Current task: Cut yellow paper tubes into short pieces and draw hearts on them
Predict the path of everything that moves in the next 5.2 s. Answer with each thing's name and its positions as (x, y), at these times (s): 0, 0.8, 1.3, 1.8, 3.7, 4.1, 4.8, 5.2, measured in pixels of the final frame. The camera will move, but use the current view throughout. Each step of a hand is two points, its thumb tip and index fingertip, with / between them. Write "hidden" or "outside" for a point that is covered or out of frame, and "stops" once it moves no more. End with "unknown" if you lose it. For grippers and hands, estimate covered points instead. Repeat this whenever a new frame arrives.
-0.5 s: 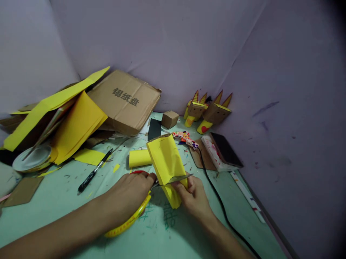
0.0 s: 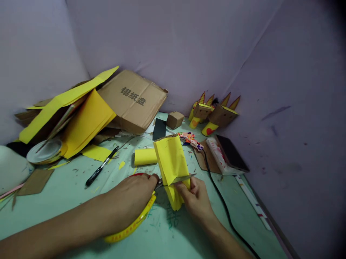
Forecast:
red and yellow scissors: (151, 190) (150, 190) (154, 185) (152, 188) hidden (111, 157) (103, 160) (103, 160)
yellow paper tube: (176, 190) (175, 189) (181, 184) (177, 189) (181, 185) (182, 175) (178, 190) (175, 180)
left hand: (148, 190)/(155, 193) (148, 190)/(155, 194) (149, 179)/(157, 181) (144, 183)/(153, 187) unknown
right hand: (174, 181)/(178, 189) (174, 180)/(178, 188) (178, 177)/(179, 182) (173, 180)/(173, 182) (183, 174)/(175, 170) (179, 174)/(181, 165) (184, 217)/(166, 173) (168, 196)/(173, 173)

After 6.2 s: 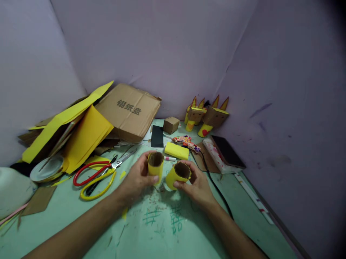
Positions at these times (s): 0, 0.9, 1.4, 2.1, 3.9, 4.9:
yellow paper tube: (177, 176) (177, 178) (177, 177) (177, 180) (149, 158) (154, 155)
yellow paper tube: (155, 167) (161, 176) (161, 176) (162, 180) (138, 156) (140, 153)
yellow paper tube: (176, 151) (176, 151) (176, 151) (176, 151) (176, 151) (170, 168)
left hand: (161, 177)/(158, 155) (168, 188)/(165, 169) (169, 190)/(166, 170) (171, 183)/(168, 173) (138, 159)/(128, 150) (160, 189)/(153, 156)
right hand: (172, 184)/(177, 166) (169, 190)/(169, 171) (166, 189)/(169, 173) (170, 180)/(167, 171) (151, 162)/(149, 152) (172, 179)/(168, 158)

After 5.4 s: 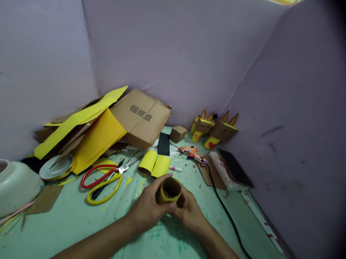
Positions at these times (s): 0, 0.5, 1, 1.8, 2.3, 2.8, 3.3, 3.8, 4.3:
yellow paper tube: (161, 166) (161, 166) (161, 166) (161, 166) (161, 166) (161, 166) (164, 160) (156, 175) (162, 211)
yellow paper tube: (170, 192) (171, 200) (169, 177) (176, 182) (180, 184) (175, 190) (197, 177) (175, 176) (175, 172)
left hand: (176, 206)/(174, 178) (171, 185)/(166, 172) (162, 175)/(158, 167) (167, 183)/(168, 184) (169, 190)/(166, 196) (170, 197)/(165, 183) (176, 172)/(171, 152) (163, 171)/(159, 158) (168, 218)/(171, 187)
right hand: (163, 208)/(163, 187) (175, 201)/(164, 197) (183, 186)/(181, 183) (189, 184)/(186, 188) (192, 182)/(186, 186) (190, 183)/(189, 190) (204, 166)/(202, 170) (176, 158)/(179, 167) (187, 190)/(182, 185)

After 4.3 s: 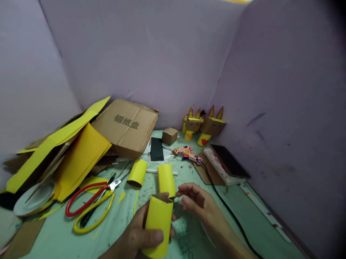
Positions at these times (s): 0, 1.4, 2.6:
yellow paper tube: (158, 227) (169, 224) (172, 214)
left hand: (163, 236)/(166, 196) (181, 243)/(172, 193) (170, 230)/(160, 192)
right hand: (181, 197)/(177, 191) (164, 242)/(167, 202) (167, 219)/(170, 188)

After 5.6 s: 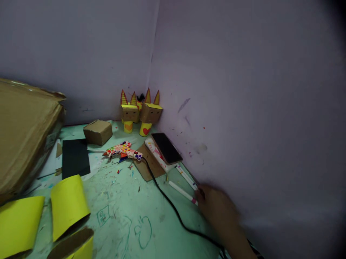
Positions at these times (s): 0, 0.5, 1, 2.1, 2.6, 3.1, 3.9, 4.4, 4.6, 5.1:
white marker with orange tip: (194, 186) (204, 195) outside hidden hidden hidden hidden hidden hidden hidden
right hand: (200, 192)/(198, 196) (214, 203)/(212, 209) outside outside outside outside outside outside (149, 254)/outside outside

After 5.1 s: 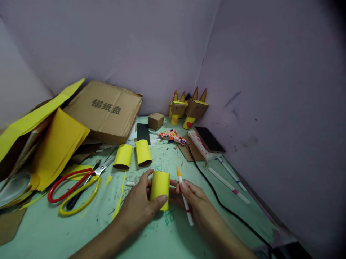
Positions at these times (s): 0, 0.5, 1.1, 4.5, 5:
yellow paper tube: (160, 191) (155, 188) (155, 185) (182, 195) (194, 207)
white marker with orange tip: (185, 197) (179, 194) (177, 170) (228, 129) (218, 130)
phone and white-pink case stack: (207, 142) (207, 142) (207, 142) (211, 127) (213, 126)
left hand: (164, 194)/(155, 168) (161, 192)/(150, 168) (154, 187)/(154, 167) (170, 186)/(178, 168) (197, 157)/(201, 156)
right hand: (180, 180)/(177, 195) (175, 177)/(173, 192) (160, 175)/(163, 164) (223, 133)/(227, 138) (219, 134)/(221, 138)

